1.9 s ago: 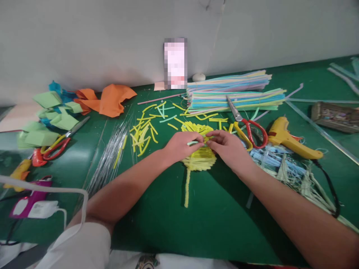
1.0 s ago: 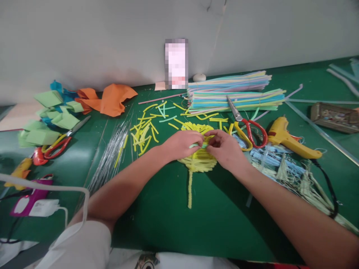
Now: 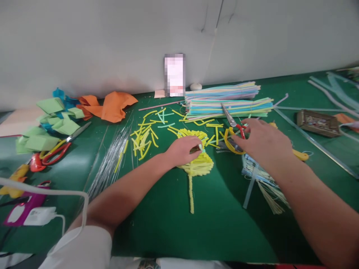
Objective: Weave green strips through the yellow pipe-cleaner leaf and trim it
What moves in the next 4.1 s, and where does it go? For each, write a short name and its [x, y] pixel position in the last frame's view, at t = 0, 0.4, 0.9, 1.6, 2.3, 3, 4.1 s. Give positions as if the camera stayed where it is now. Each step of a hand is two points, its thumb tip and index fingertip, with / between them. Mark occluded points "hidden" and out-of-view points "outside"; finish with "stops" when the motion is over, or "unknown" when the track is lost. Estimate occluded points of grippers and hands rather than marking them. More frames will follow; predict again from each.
scissors with red and yellow handles: [237, 129] [241, 128] [257, 171] [236, 172] [231, 165] [227, 163] [240, 138]
short green pipe-cleaner piece: [200, 147] [203, 146] [201, 145] [202, 145] [204, 148] [205, 149] [182, 121]
left hand: [201, 151]/[201, 150] [206, 152]/[205, 147] [203, 150]/[203, 150] [203, 149]/[203, 150] [205, 152]/[205, 152] [207, 152]/[206, 153] [185, 128]/[181, 134]
right hand: [234, 135]/[241, 125] [242, 141]/[247, 124] [254, 182]/[260, 165] [240, 186]/[241, 167] [232, 174]/[232, 159] [234, 168]/[231, 162] [244, 143]/[250, 139]

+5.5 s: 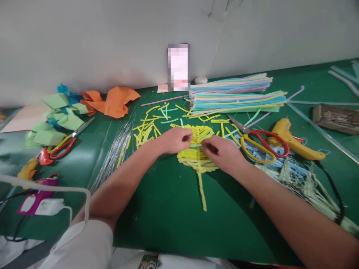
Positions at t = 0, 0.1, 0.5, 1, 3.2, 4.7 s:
scissors with red and yellow handles: [251, 137] [251, 137] [251, 137] [251, 137] [258, 143] [213, 156]
left hand: [184, 144]/[188, 145] [184, 147]/[190, 146] [191, 145]/[188, 146] [188, 145]/[187, 148] [189, 141]/[187, 140] [191, 139]/[186, 139]
right hand: [205, 147]/[201, 146] [205, 148]/[201, 147] [206, 148]/[201, 148] [204, 148]/[200, 148] [240, 160]/[253, 147] [214, 166]/[214, 154]

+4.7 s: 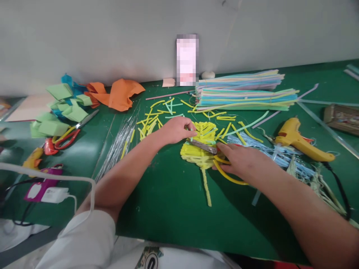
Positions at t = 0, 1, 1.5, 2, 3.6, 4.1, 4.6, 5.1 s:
scissors with red and yellow handles: [218, 152] [218, 152] [218, 151] [218, 151] [231, 147] [238, 154] [235, 167] [237, 163]
left hand: [196, 134]/[190, 135] [199, 135]/[192, 136] [199, 135]/[190, 136] [198, 135]/[190, 136] [177, 119]/[178, 115] [190, 163]/[185, 162] [187, 163]/[189, 161] [190, 162]/[187, 162]
right hand: [218, 163]/[218, 151] [223, 159]/[217, 144] [223, 156]/[217, 143] [224, 157]/[217, 144] [234, 153]/[231, 145] [234, 161]/[238, 153] [236, 174]/[234, 165] [237, 170]/[236, 162]

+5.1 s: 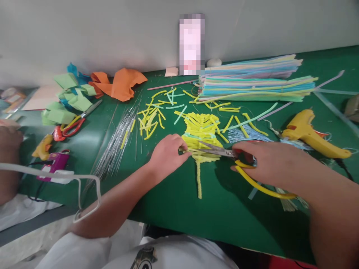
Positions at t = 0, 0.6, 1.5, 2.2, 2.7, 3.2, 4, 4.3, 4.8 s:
scissors with red and yellow handles: [235, 155] [213, 147] [223, 146] [231, 155] [224, 155] [222, 155] [220, 154] stops
left hand: [188, 153]/[184, 153] [187, 152]/[190, 154] [190, 152]/[189, 151] [187, 144]/[186, 145] stops
right hand: [236, 163]/[236, 155] [209, 158]/[209, 145] [221, 154]/[221, 143] [239, 162]/[233, 151] [231, 155]/[225, 147] [231, 152]/[222, 145] [229, 149]/[220, 143] [229, 147]/[222, 143] [227, 145]/[219, 141]

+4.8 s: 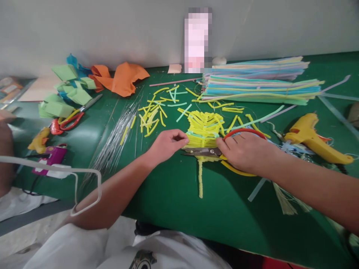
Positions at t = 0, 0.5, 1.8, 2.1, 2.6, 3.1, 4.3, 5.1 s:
scissors with red and yellow handles: [221, 152] [230, 148] [269, 142] [262, 152] [253, 155] [249, 154] [246, 154] hidden
left hand: [190, 141]/[187, 143] [174, 126]/[174, 129] [214, 133]/[212, 136] [216, 131]/[212, 135] [216, 130]/[212, 133] [218, 126]/[217, 124] [209, 115]/[211, 117] [211, 120]/[211, 120]
right hand: [229, 146]/[221, 142] [236, 147]/[235, 146] [261, 153]/[274, 140] [263, 160]/[266, 146] [258, 161]/[257, 153] [253, 160]/[252, 154] [250, 158]/[250, 157] unknown

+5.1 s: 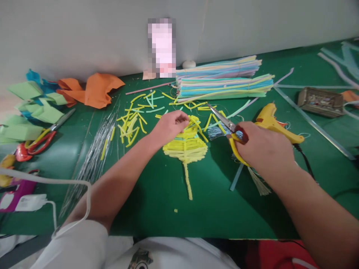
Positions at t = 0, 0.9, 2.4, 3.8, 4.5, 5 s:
yellow pipe-cleaner leaf: [185, 143] [183, 143] [178, 136] [182, 139] [182, 139] [149, 137]
left hand: [187, 122]/[188, 122] [176, 125]/[166, 129] [173, 125]/[167, 125] [177, 128]/[169, 129] [178, 128]/[168, 129] [158, 114]/[164, 121]

